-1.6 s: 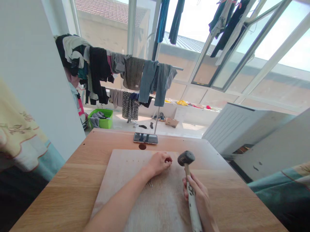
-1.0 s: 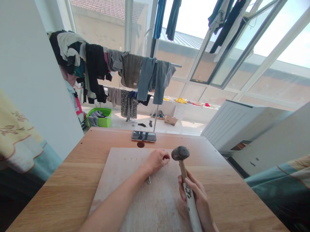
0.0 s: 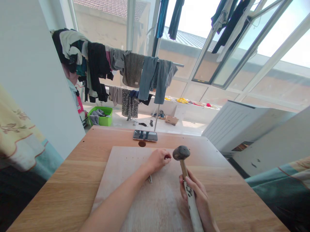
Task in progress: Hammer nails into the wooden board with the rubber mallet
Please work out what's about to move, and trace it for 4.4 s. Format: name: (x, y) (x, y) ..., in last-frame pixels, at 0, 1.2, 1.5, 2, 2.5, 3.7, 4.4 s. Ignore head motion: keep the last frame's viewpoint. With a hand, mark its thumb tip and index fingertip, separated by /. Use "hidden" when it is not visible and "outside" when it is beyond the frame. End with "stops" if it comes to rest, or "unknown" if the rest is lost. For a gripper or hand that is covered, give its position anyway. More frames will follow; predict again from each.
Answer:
left hand: (168, 160)/(172, 160) (169, 159)/(172, 160) (169, 160)/(171, 160) (169, 160)/(172, 160) (167, 160)/(171, 161) (169, 160)/(171, 160) (154, 174)/(158, 165)

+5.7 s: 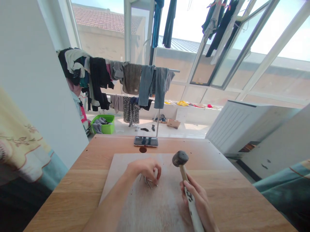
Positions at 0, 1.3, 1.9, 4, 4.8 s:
rubber mallet: (182, 169) (178, 179) (176, 181) (173, 198) (180, 191)
steel nail: (156, 184) (158, 156) (160, 158) (158, 153) (164, 162)
left hand: (156, 187)/(158, 180) (160, 159)/(163, 157) (162, 159)/(163, 159) (161, 151)/(159, 150) (164, 163)/(166, 163)
right hand: (184, 180)/(180, 174) (180, 184)/(181, 188) (174, 185)/(173, 190) (168, 207)/(165, 202) (178, 197)/(181, 209)

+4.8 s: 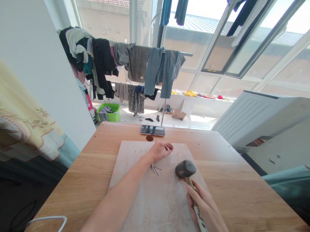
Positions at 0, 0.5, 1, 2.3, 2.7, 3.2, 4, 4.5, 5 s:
rubber mallet: (188, 179) (188, 154) (181, 154) (182, 180) (184, 181) (183, 178) (179, 152) (173, 155) (177, 154)
left hand: (172, 152)/(174, 152) (172, 153)/(175, 149) (171, 152)/(175, 145) (158, 168)/(158, 163) (156, 168)/(159, 165) (164, 152)/(165, 152) (164, 152)/(166, 152) (163, 152)/(168, 147) (149, 164)/(152, 161)
right hand: (186, 185)/(187, 195) (188, 159)/(183, 163) (182, 159)/(175, 160) (180, 189)/(176, 189) (182, 189)/(181, 197) (182, 185)/(175, 183) (181, 160)/(174, 155) (173, 162)/(168, 156) (177, 160)/(171, 156)

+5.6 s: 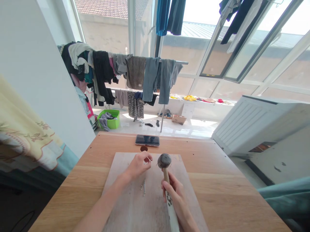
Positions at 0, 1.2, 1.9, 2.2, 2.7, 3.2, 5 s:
rubber mallet: (165, 171) (159, 168) (157, 169) (157, 169) (157, 169) (166, 186) hidden
left hand: (148, 165)/(152, 164) (149, 165)/(154, 158) (148, 166)/(154, 159) (149, 166)/(154, 159) (149, 166)/(154, 160) (140, 188)/(147, 190) (143, 164)/(146, 164)
right hand: (163, 179)/(160, 171) (156, 177)/(153, 169) (155, 178)/(152, 171) (156, 178)/(153, 170) (156, 177)/(153, 176) (165, 198)/(162, 188) unknown

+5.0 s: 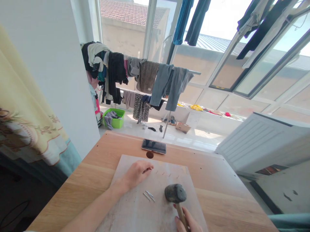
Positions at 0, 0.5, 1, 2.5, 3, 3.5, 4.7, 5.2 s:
rubber mallet: hidden hidden (158, 175) hidden hidden (165, 183) hidden hidden
steel nail: hidden hidden hidden (147, 197) (147, 197) (147, 197) hidden (140, 165)
left hand: (150, 171)/(153, 171) (150, 171)/(153, 172) (148, 172)/(154, 164) (146, 168)/(147, 168) (145, 169)/(147, 170) (144, 171)/(148, 166) (143, 194)/(145, 192) (140, 168)/(142, 167)

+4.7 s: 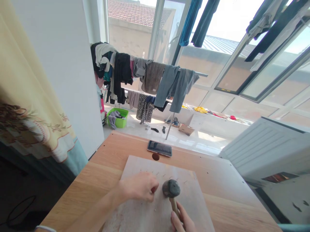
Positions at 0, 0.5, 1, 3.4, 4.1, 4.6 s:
rubber mallet: hidden hidden (168, 189) hidden hidden (160, 186)
steel nail: (156, 206) (156, 206) (156, 206) (140, 169) stops
left hand: (151, 196)/(153, 195) (148, 169)/(149, 169) (146, 172)/(150, 168) (135, 170)/(140, 173) (141, 170)/(143, 167) (142, 169)/(143, 168)

